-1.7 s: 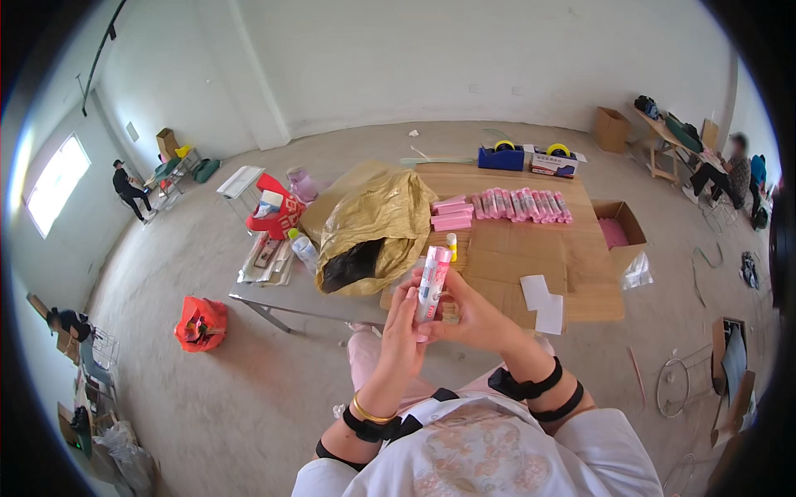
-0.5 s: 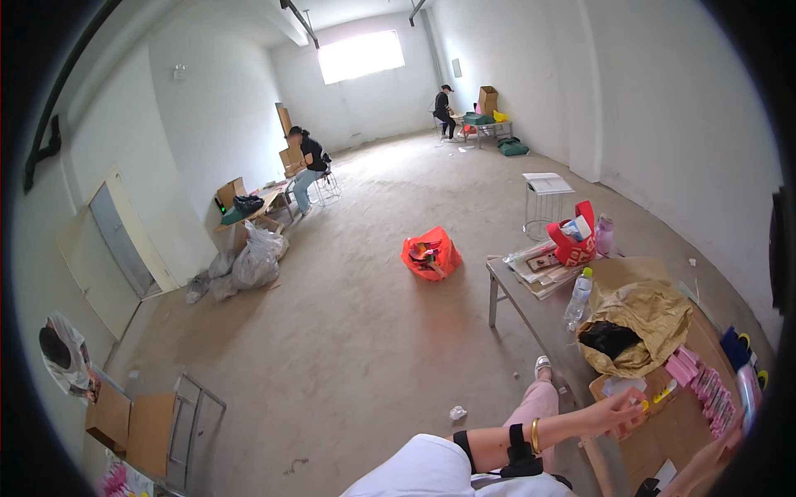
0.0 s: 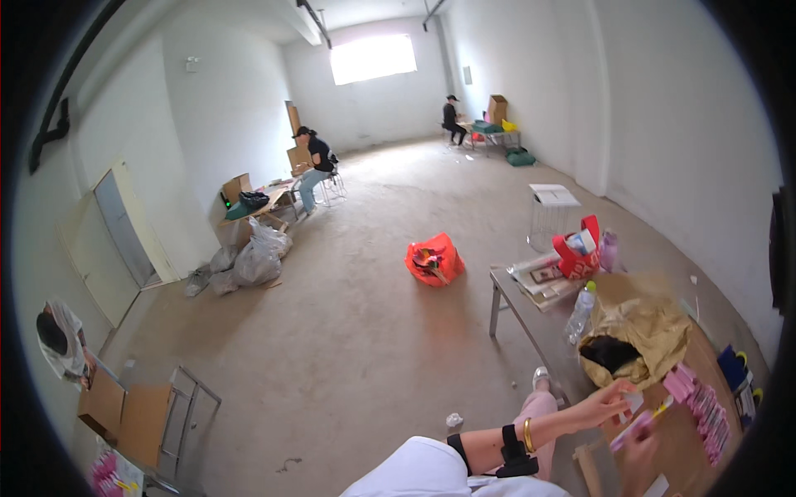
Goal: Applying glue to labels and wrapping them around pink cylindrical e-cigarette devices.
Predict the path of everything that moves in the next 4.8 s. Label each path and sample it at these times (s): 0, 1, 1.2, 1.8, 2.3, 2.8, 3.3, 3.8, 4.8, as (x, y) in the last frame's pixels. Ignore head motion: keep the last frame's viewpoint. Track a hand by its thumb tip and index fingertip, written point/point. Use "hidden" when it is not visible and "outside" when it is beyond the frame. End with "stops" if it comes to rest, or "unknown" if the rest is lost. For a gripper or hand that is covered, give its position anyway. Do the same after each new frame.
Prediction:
pink cylinder with printed label: (632, 431) (666, 458) (641, 463) (640, 466) (637, 466) (634, 465) hidden (633, 476) (657, 458)
left hand: (647, 408)/(655, 396) (649, 408)/(657, 401) (642, 408)/(648, 403) (633, 434)/(624, 429) (635, 429)/(625, 443) (631, 426)/(632, 430) (622, 421)/(628, 419) (637, 429)/(640, 428) (640, 439)/(643, 439)
right hand: (682, 416)/(702, 402) (661, 479)/(669, 476) (634, 466)/(643, 461) (635, 471)/(644, 466) (632, 470)/(641, 466) (633, 470)/(642, 462) (689, 478)/(694, 476) (641, 475)/(653, 467) (647, 458)/(654, 450)

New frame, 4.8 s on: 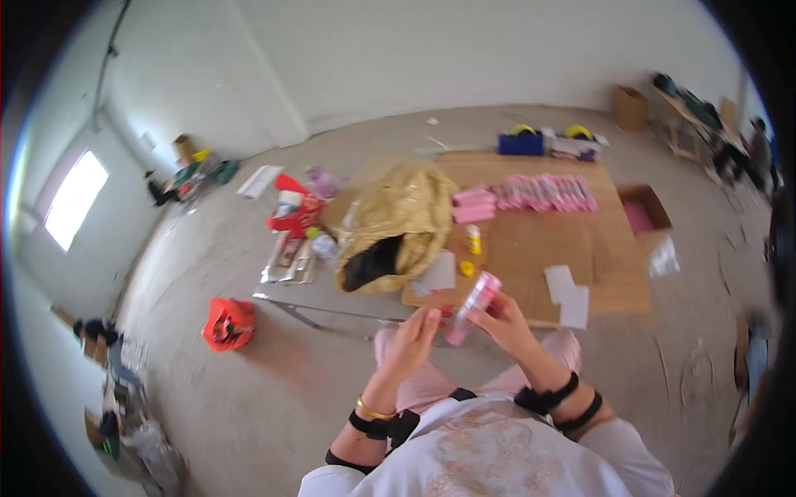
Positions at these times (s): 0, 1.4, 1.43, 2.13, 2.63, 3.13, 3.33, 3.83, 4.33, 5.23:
pink cylinder with printed label: (474, 307) (580, 208) (578, 206) (556, 189) hidden hidden hidden hidden hidden hidden
plain pink cylinder: (473, 210) (473, 210) (473, 210) (473, 210) (473, 210) (473, 210) (477, 216) (477, 206) (481, 283) (470, 302)
left hand: (441, 315)/(449, 307) (480, 339)/(478, 332) (481, 339)/(479, 332) (464, 299)/(465, 294) (413, 285)/(414, 277) (413, 310)/(415, 304) (426, 312)/(427, 305) (447, 284)/(448, 275) (477, 281)/(476, 268) (474, 287)/(482, 282)
right hand: (471, 312)/(469, 301) (577, 218)/(580, 223) (575, 215)/(578, 220) (527, 222)/(528, 221) (512, 223)/(513, 223) (494, 227)/(488, 212) (495, 223)/(491, 211) (493, 216)/(493, 230) (504, 281)/(495, 293) (498, 295)/(487, 321)

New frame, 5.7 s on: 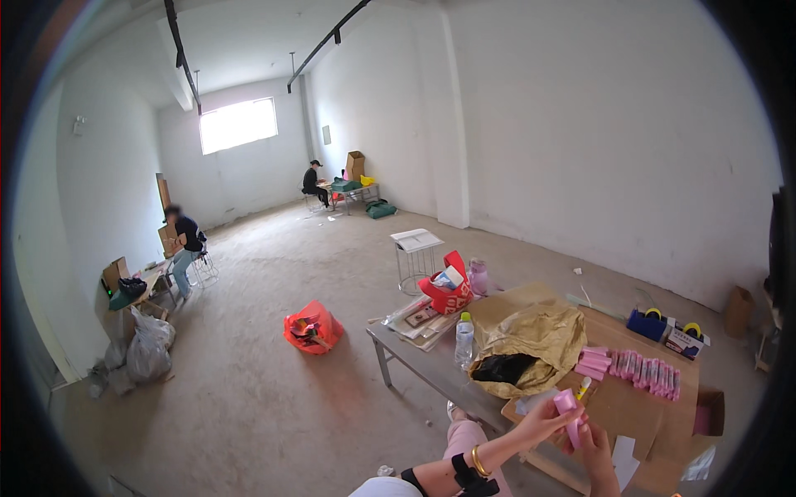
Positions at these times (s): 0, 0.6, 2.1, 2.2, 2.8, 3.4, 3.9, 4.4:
plain pink cylinder: (571, 416) (569, 412) (681, 444) (683, 446) (590, 406) (603, 441) (617, 450) (623, 449)
left hand: (576, 409)/(582, 408) (575, 418)/(580, 399) (659, 461)/(671, 438) (661, 462)/(672, 439) (592, 409)/(598, 403) (601, 451)/(599, 437) (620, 440)/(614, 443) (615, 424)/(611, 440)
right hand: (586, 422)/(567, 434) (574, 428)/(563, 430) (456, 440)/(451, 455) (455, 439)/(451, 454) (602, 418)/(590, 422) (628, 430)/(621, 439) (647, 444)/(635, 452) (633, 452)/(638, 448)

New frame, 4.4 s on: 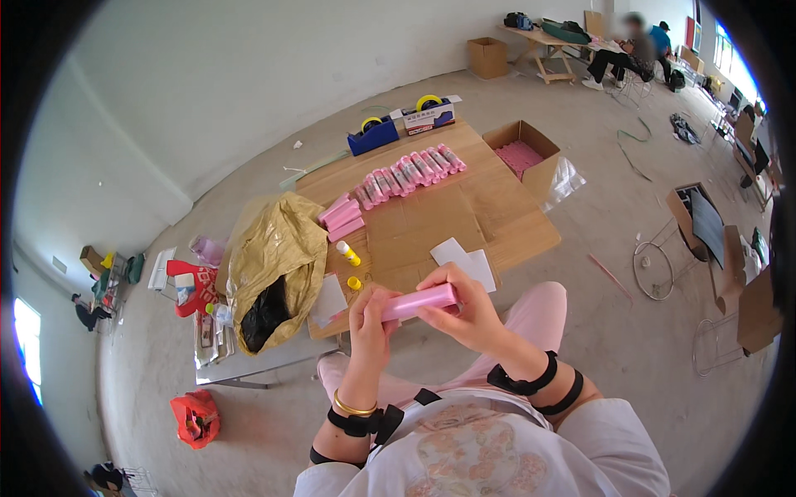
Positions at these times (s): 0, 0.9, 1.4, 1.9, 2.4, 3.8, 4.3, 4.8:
plain pink cylinder: (417, 302) (461, 315) (471, 249) (443, 249) (431, 254) (380, 292) (356, 304) (350, 307)
white paper label: (449, 255) (449, 255) (449, 255) (452, 253) (433, 238) (374, 274) (341, 291) (333, 303)
left hand: (378, 289)/(396, 301) (448, 302)/(446, 307) (437, 280)/(437, 279) (441, 273)/(440, 275) (424, 267)/(423, 259) (391, 301)/(391, 285) (364, 305)/(359, 297) (350, 306)/(346, 299)
right hand: (427, 303)/(430, 292) (476, 298)/(474, 310) (491, 237)/(486, 247) (457, 235)/(456, 246) (453, 235)/(452, 249) (409, 268)/(406, 248) (384, 278)/(377, 245) (379, 286)/(364, 264)

